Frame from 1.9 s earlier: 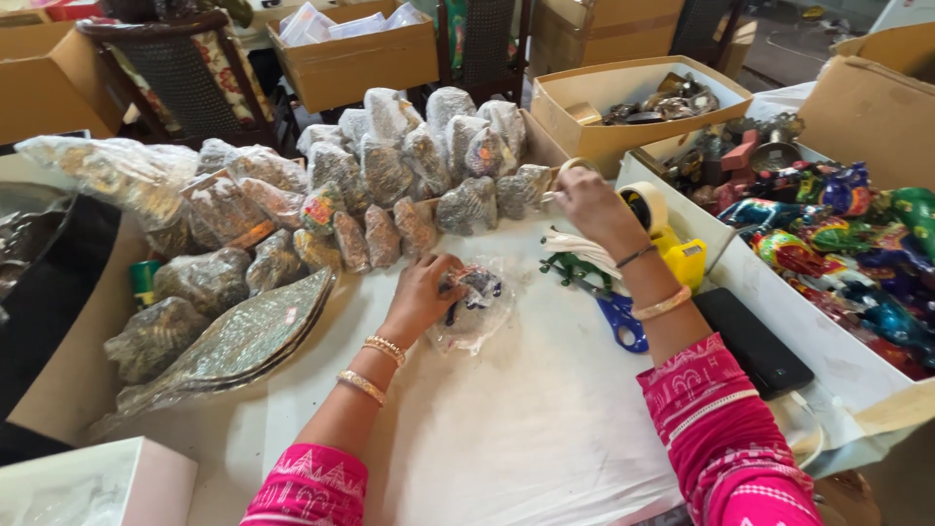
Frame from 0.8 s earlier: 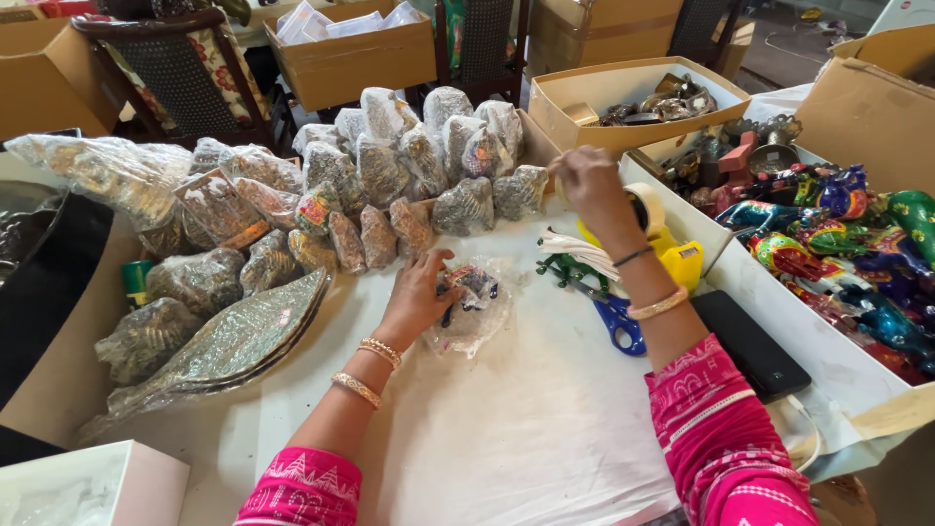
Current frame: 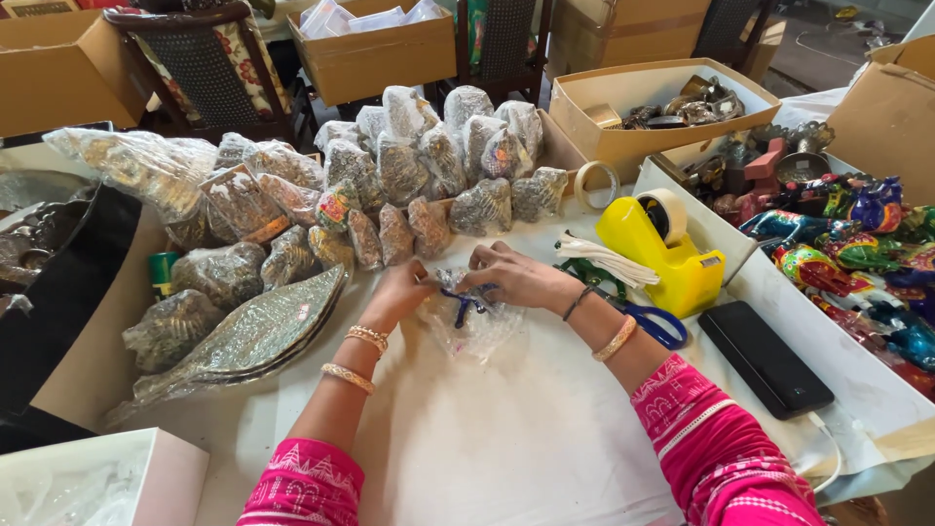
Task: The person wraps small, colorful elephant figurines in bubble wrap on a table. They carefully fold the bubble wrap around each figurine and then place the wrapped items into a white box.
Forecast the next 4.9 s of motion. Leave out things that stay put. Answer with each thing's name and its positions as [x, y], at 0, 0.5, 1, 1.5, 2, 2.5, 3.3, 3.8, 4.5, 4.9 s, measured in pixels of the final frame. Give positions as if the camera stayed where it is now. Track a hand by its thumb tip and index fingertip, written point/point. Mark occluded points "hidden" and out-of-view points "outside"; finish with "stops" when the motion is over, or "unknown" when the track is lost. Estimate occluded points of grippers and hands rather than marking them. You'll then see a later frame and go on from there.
colorful figurine in bubble wrap: [472, 310] [478, 306] [480, 301] [479, 300] [483, 304] [484, 304] [492, 310] stops
left hand: [436, 286]/[424, 280] [457, 278]/[462, 276] [447, 260]/[456, 263] [444, 292]/[451, 273] [449, 296]/[455, 288] [451, 294]/[456, 285] [461, 292]/[467, 284] [470, 288]/[472, 278] [474, 302]/[483, 291] [474, 307]/[484, 294]
right hand: [490, 300]/[456, 290] [493, 301]/[464, 292] [467, 301]/[471, 274] [475, 295]/[477, 277] [482, 294]/[476, 276] [484, 293]/[474, 276] [485, 290]/[487, 278] [490, 288]/[497, 281] [494, 294]/[495, 286] [507, 319]/[520, 293]

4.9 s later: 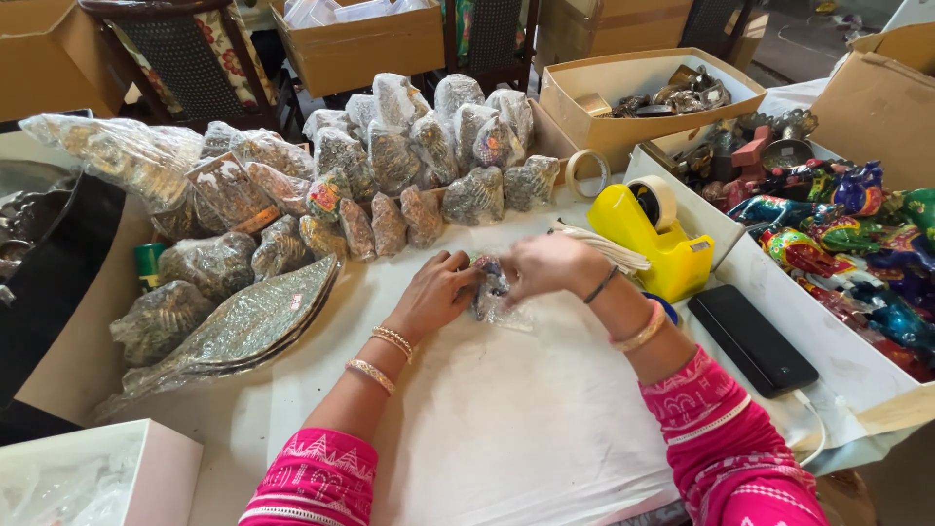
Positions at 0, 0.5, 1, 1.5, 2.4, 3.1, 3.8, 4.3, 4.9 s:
left hand: [470, 293]/[479, 280] [468, 295]/[474, 276] [479, 289]/[482, 266] [479, 292]/[482, 269] [479, 287]/[485, 277] [484, 287]/[486, 265] [485, 285]/[481, 258] [482, 281]/[479, 262] [480, 281]/[479, 268]
right hand: [503, 304]/[516, 278] [482, 273]/[488, 264] [511, 235]/[511, 231] [512, 255]/[515, 244] [506, 283]/[492, 259] [510, 294]/[507, 281] [502, 290]/[499, 279] [497, 289]/[498, 256] [496, 283]/[494, 252]

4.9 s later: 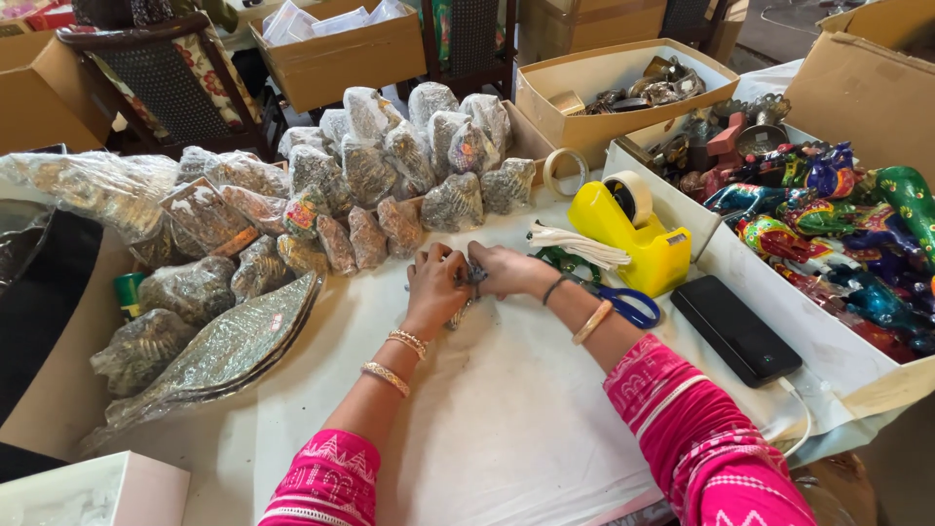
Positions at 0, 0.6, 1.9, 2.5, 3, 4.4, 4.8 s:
left hand: [464, 289]/[462, 275] [468, 284]/[464, 273] [466, 286]/[464, 273] [465, 287]/[453, 260] [455, 313]/[464, 291] [442, 279]/[434, 261] [459, 294]/[450, 255]
right hand: [480, 289]/[477, 259] [484, 279]/[480, 268] [481, 292]/[475, 280] [484, 294]/[473, 289] [479, 298]/[472, 289] [475, 268]/[471, 254] [471, 288]/[457, 256]

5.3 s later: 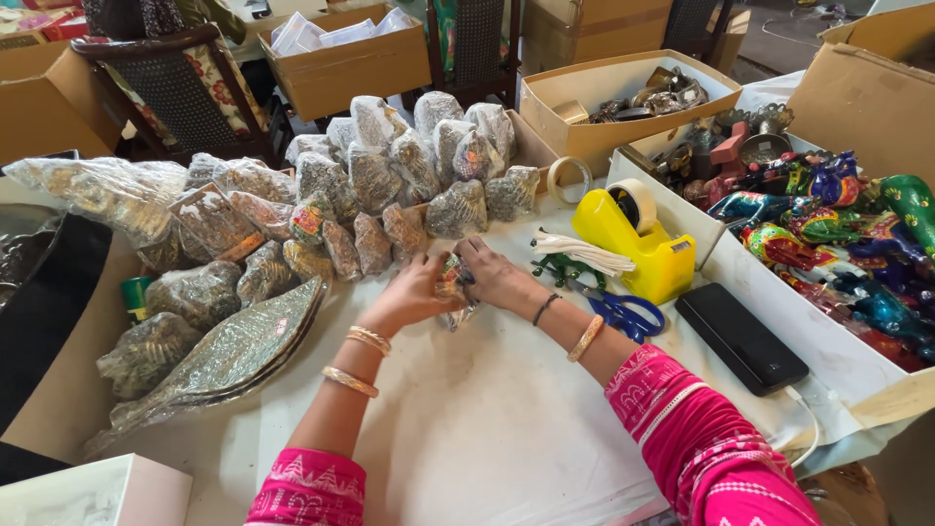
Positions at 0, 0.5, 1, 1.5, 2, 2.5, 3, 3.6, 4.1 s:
colorful figurine in bubble wrap: [457, 289] [462, 281] [457, 282] [443, 244] [406, 258] [398, 259] [401, 270] [349, 248] [353, 263]
left hand: [461, 306]/[444, 254] [457, 299]/[449, 258] [446, 293]/[458, 236] [462, 258]/[423, 242] [396, 258]/[397, 248] [393, 259]/[395, 239] [403, 278]/[403, 248] [349, 259]/[339, 233] [356, 274]/[342, 245]
right hand: [463, 289]/[458, 250] [468, 286]/[461, 255] [457, 292]/[457, 259] [446, 289]/[457, 255] [456, 259]/[458, 252] [451, 268]/[454, 272] [454, 288]/[455, 280] stops

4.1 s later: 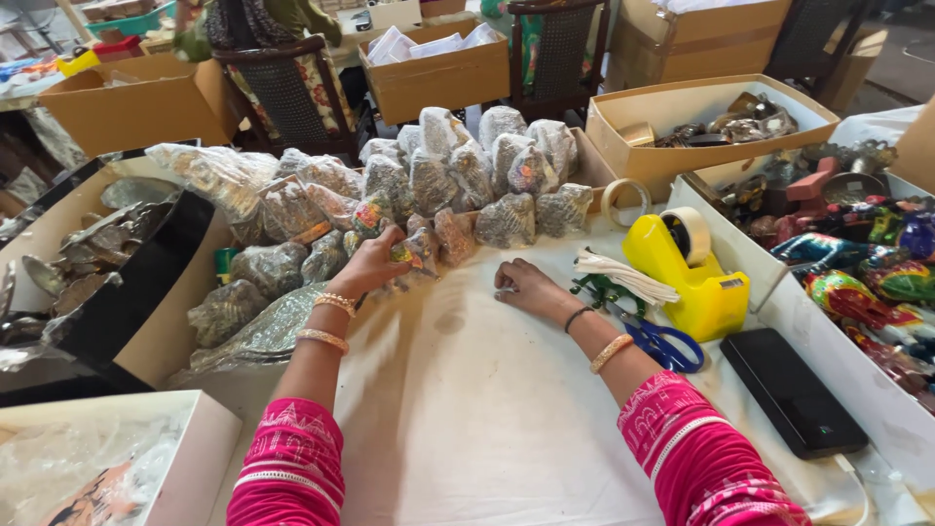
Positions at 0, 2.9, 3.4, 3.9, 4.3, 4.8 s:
colorful figurine in bubble wrap: [409, 256] [325, 261] stops
right hand: [497, 298]/[501, 286] [550, 310]/[552, 293] [647, 295]/[638, 262] [636, 255]/[637, 220] [667, 262]/[677, 232] [615, 284]/[613, 264]

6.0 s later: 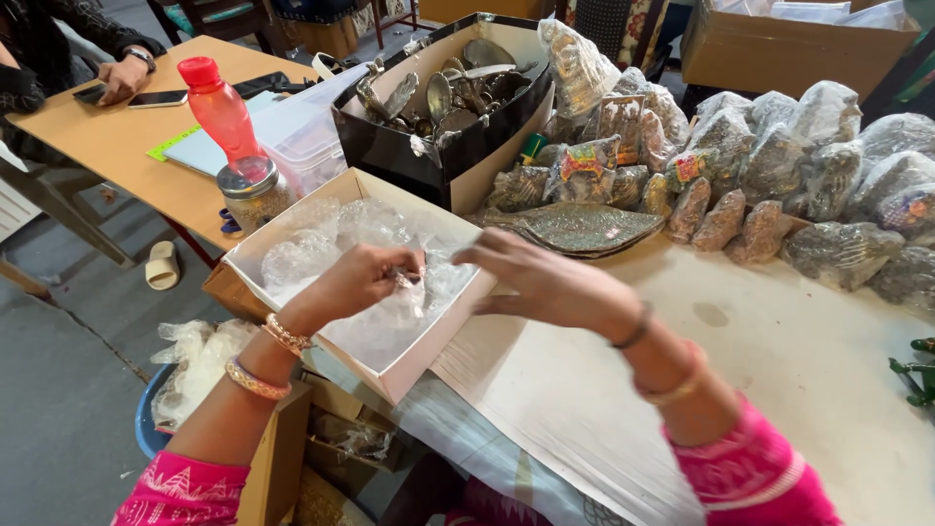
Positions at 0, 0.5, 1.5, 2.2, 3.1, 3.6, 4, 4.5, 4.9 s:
clear bubble wrap sheet: [402, 300] [397, 313] [401, 263] [393, 264] [447, 243] [565, 208] [592, 204] [729, 266] [727, 285]
left hand: [401, 282]/[417, 274] [346, 311]/[345, 282] [378, 257]/[382, 225] [350, 256]/[355, 269] [362, 335]/[356, 286] [385, 295]/[383, 254] [399, 328]/[404, 299] [752, 244]/[755, 172] [721, 212]/[716, 213]
right hand: [472, 315]/[455, 259] [416, 312]/[421, 298] [431, 245]/[431, 236] [445, 237]/[440, 216] [542, 177]/[529, 184] [597, 149]/[606, 142] [626, 150]/[625, 153] [782, 208]/[777, 200] [811, 277]/[824, 267]

